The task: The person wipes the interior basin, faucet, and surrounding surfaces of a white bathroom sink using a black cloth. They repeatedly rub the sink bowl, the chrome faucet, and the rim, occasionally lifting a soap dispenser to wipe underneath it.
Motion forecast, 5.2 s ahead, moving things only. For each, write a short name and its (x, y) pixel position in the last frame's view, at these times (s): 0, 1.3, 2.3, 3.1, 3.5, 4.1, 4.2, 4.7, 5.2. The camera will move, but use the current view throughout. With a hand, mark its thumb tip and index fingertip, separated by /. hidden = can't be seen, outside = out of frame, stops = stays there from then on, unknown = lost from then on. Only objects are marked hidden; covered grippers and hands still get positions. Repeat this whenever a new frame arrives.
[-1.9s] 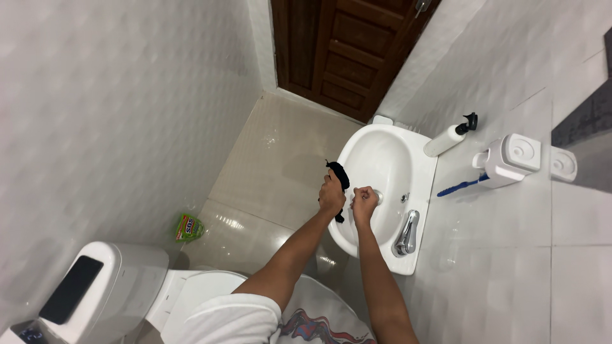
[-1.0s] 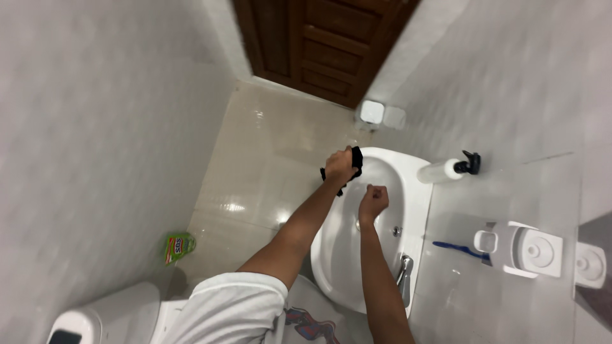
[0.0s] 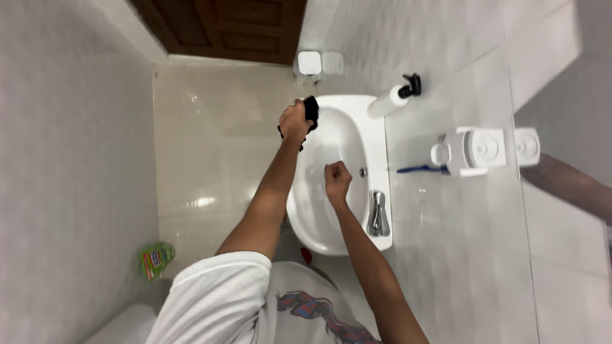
black cloth: (305, 117) (280, 142) (314, 55) (322, 89) (331, 102) (335, 116) (339, 119) (326, 140) (335, 145)
left hand: (311, 124)/(299, 108) (282, 142)/(271, 129) (317, 72)/(327, 44) (314, 110)/(331, 89) (325, 124)/(346, 97) (327, 135)/(347, 117) (337, 139)/(353, 119) (325, 155)/(337, 148) (347, 143)/(349, 147)
right hand: (327, 165)/(328, 171) (299, 135)/(298, 139) (340, 86)/(339, 87) (333, 113)/(334, 116) (328, 128)/(338, 133) (332, 153)/(349, 165) (331, 154)/(347, 166) (331, 158)/(344, 167) (333, 161)/(342, 168)

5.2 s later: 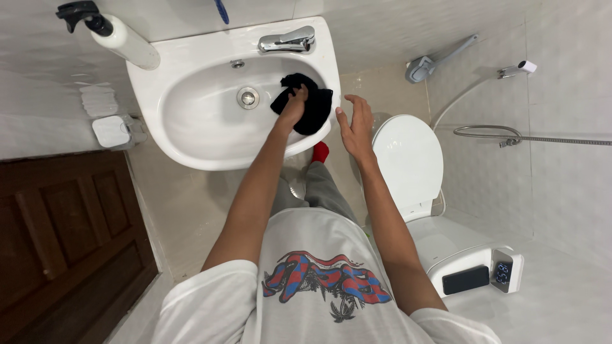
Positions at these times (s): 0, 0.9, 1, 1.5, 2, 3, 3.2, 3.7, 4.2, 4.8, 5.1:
black cloth: (303, 103) (290, 105) (283, 108) (299, 104) (264, 106) (249, 112) (235, 115) (253, 116) (232, 130) (217, 116) (229, 136)
left hand: (302, 88)/(303, 85) (310, 106)/(299, 88) (304, 110)/(291, 91) (309, 91)/(293, 84) (288, 102)/(268, 85) (271, 109)/(255, 88) (257, 109)/(230, 96) (277, 122)/(264, 97) (261, 135)/(234, 116) (241, 113)/(216, 91) (259, 135)/(229, 136)
right hand: (339, 109)/(346, 97) (343, 106)/(349, 96) (344, 105)/(348, 94) (337, 103)/(340, 92) (325, 110)/(329, 97) (298, 123)/(300, 110) (303, 122)/(305, 109) (287, 131)/(289, 118) (269, 137)/(270, 121) (265, 146)/(264, 129) (255, 140)/(254, 125)

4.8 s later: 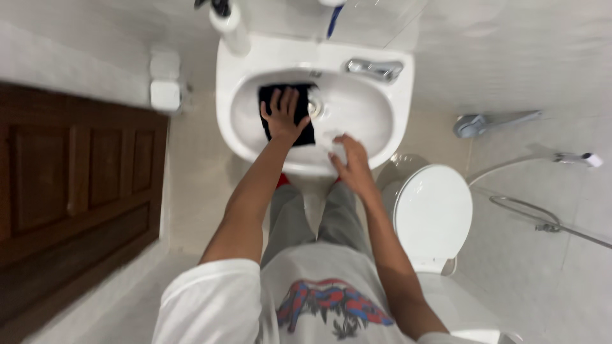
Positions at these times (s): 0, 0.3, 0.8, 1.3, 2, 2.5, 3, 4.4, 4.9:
black cloth: (287, 113) (288, 134) (302, 120) (277, 125) (259, 114) (296, 124) (353, 121) (334, 140) (327, 116)
left hand: (309, 117)/(295, 91) (316, 142)/(287, 134) (322, 129)/(314, 103) (292, 142)/(289, 123) (255, 151)/(262, 104) (315, 140)/(310, 115) (379, 129)/(366, 103) (348, 152)/(347, 137) (352, 124)/(341, 100)
right hand: (331, 155)/(335, 140) (326, 147)/(330, 134) (316, 147)/(320, 132) (311, 143)/(314, 130) (309, 146)/(313, 135) (329, 160)/(332, 147) (377, 167)/(381, 154) (379, 156)/(382, 145) (401, 172)/(406, 161)

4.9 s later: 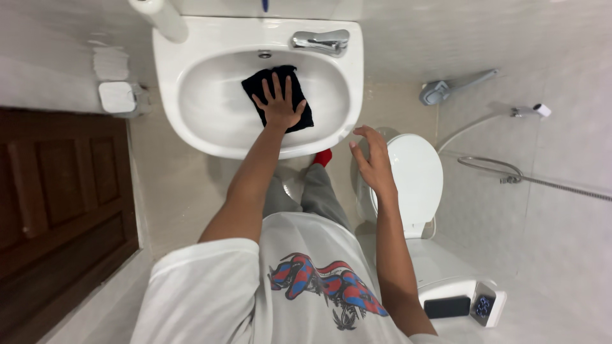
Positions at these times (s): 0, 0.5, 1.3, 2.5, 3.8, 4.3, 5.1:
black cloth: (277, 97) (259, 116) (262, 112) (255, 114) (242, 101) (223, 92) (272, 62)
left hand: (304, 101)/(289, 78) (277, 130)/(274, 113) (284, 125)/(278, 103) (280, 129)/(261, 100) (211, 88)/(199, 75) (181, 80)/(164, 59) (168, 84)/(161, 61)
right hand: (352, 143)/(355, 132) (303, 130)/(303, 117) (294, 119)/(299, 94) (285, 115)/(291, 100) (245, 123)/(241, 110) (211, 117)/(216, 86) (282, 47)/(275, 51)

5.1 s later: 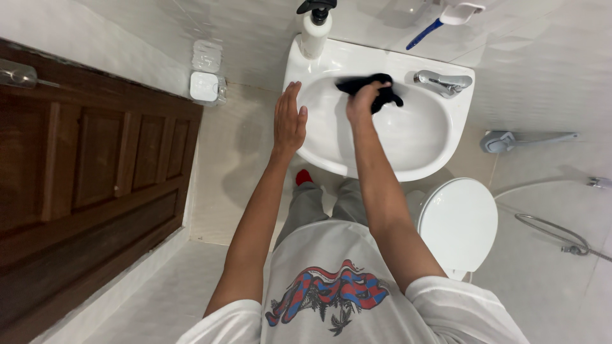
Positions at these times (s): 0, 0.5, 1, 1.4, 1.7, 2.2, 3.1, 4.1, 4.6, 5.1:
black cloth: (370, 92) (327, 115) (342, 115) (348, 132) (336, 115) (359, 132) (358, 130) (373, 94) (403, 119) (355, 101)
left hand: (302, 105)/(298, 83) (303, 104)/(300, 83) (307, 103)/(302, 85) (309, 104)/(303, 84) (316, 103)/(310, 84) (322, 114)/(309, 90) (355, 126)/(347, 106) (390, 150)/(379, 128) (388, 146)/(383, 126) (337, 145)/(332, 125)
right hand: (386, 81)/(374, 82) (313, 132)/(324, 111) (334, 143)/(343, 98) (355, 158)/(343, 128) (333, 141)/(330, 98) (354, 157)/(358, 122) (346, 148)/(344, 130) (386, 103)/(360, 94) (391, 140)/(396, 121) (346, 123)/(344, 95)

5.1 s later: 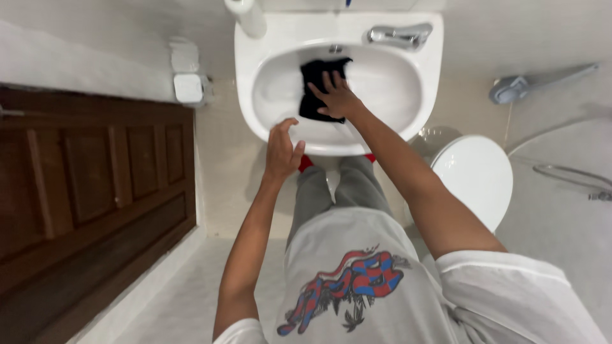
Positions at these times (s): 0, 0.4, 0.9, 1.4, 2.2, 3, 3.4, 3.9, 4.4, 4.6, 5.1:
black cloth: (323, 89) (327, 127) (315, 105) (334, 103) (347, 95) (368, 102) (320, 78) (357, 113) (314, 101) (311, 121) (293, 115)
left hand: (303, 139)/(295, 120) (298, 132)/(289, 114) (303, 127)/(292, 111) (310, 117)/(289, 95) (319, 122)/(302, 100) (319, 127)/(303, 108) (307, 139)/(291, 122) (316, 123)/(302, 105) (270, 137)/(255, 125) (260, 132)/(247, 120) (245, 145)/(232, 134)
right hand: (320, 113)/(311, 86) (319, 147)/(325, 132) (307, 139)/(302, 108) (327, 135)/(321, 96) (364, 94)/(349, 82) (372, 118)/(366, 99) (353, 85)/(320, 81) (359, 138)/(353, 120) (309, 128)/(303, 105) (305, 143)/(303, 125) (292, 143)/(283, 120)

